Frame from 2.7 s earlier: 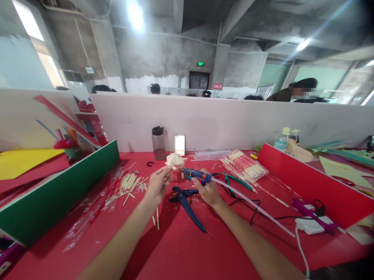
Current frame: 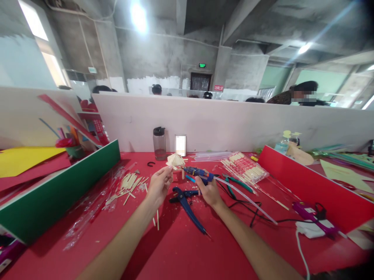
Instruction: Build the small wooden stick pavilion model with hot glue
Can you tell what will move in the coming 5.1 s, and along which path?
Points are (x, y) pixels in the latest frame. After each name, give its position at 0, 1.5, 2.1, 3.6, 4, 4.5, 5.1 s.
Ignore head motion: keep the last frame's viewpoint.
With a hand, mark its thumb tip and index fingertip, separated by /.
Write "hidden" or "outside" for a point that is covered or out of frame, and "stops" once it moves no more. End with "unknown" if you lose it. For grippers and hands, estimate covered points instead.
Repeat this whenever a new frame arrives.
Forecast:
blue hot glue gun: hidden (204, 156) (196, 164) (201, 167) stops
wooden stick pavilion model: (176, 163) (176, 163) (176, 163) (180, 171) stops
short wooden stick piece: (174, 168) (158, 166) (159, 167) (170, 171) hidden hidden hidden
left hand: (173, 168)/(172, 170) (159, 167)/(158, 167) (159, 168)/(159, 169) (176, 172)/(167, 173) (177, 173)/(167, 174) stops

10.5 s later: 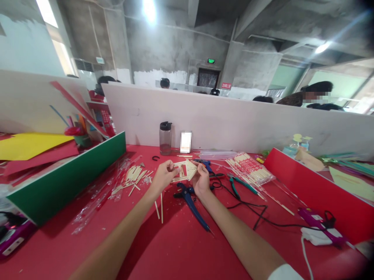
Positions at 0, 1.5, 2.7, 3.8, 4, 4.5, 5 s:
wooden stick pavilion model: (185, 170) (185, 169) (186, 169) (185, 169) (186, 167) (180, 157) (177, 160)
left hand: (180, 169)/(170, 170) (181, 169)/(169, 170) (182, 168)/(170, 170) (182, 168)/(171, 170) (178, 167)/(171, 169) (173, 174)/(173, 171) (173, 175)/(171, 176)
right hand: (199, 164)/(194, 163) (200, 161)/(195, 161) (200, 162)/(196, 161) (200, 162)/(195, 160) (201, 160)/(196, 160) (177, 144)/(180, 152) (183, 159)/(185, 152)

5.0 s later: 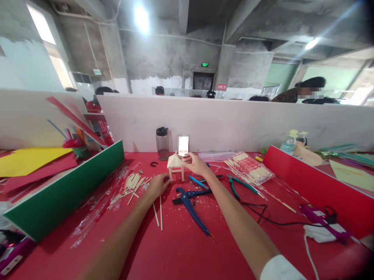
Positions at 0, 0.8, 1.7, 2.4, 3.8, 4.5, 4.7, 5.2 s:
left hand: (172, 180)/(171, 182) (171, 180)/(170, 181) (171, 183)/(169, 184) (168, 177)/(167, 179) (170, 179)/(170, 179) (178, 182)/(177, 183) (181, 182)/(180, 182) (182, 182)/(181, 182)
right hand: (181, 164)/(182, 156) (183, 177)/(184, 177) (185, 174)/(184, 172) (181, 176)/(183, 176) (183, 177)/(184, 177) (187, 172)/(185, 170) stops

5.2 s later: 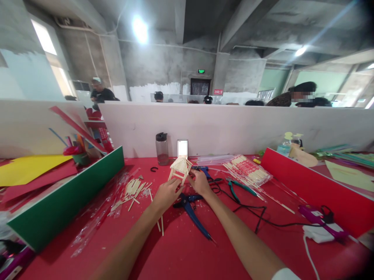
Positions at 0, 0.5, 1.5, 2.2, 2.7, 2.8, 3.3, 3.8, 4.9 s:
wooden stick pavilion model: (181, 170) (172, 169) (177, 167) stops
dark blue cutting pliers: (189, 209) (189, 209) (189, 209) (189, 209) (189, 209) (189, 209) (189, 209) (189, 209) (193, 196)
short wooden stick piece: hidden hidden hidden (179, 182) (187, 182) (187, 182) (182, 179) (181, 184) (176, 174)
left hand: (182, 186)/(181, 186) (175, 184)/(176, 185) (177, 200)/(177, 202) (179, 186)/(179, 188) (186, 183)/(186, 182) (186, 182)/(187, 182) (184, 180)/(183, 183) (183, 183)/(181, 184) (179, 175)/(177, 181)
right hand: (187, 175)/(185, 171) (178, 184)/(176, 183) (185, 199)/(188, 193) (193, 187)/(193, 186) (186, 183)/(186, 188) (186, 183)/(188, 188) (202, 174)/(201, 176) (192, 199)/(197, 194) (189, 190)/(187, 193)

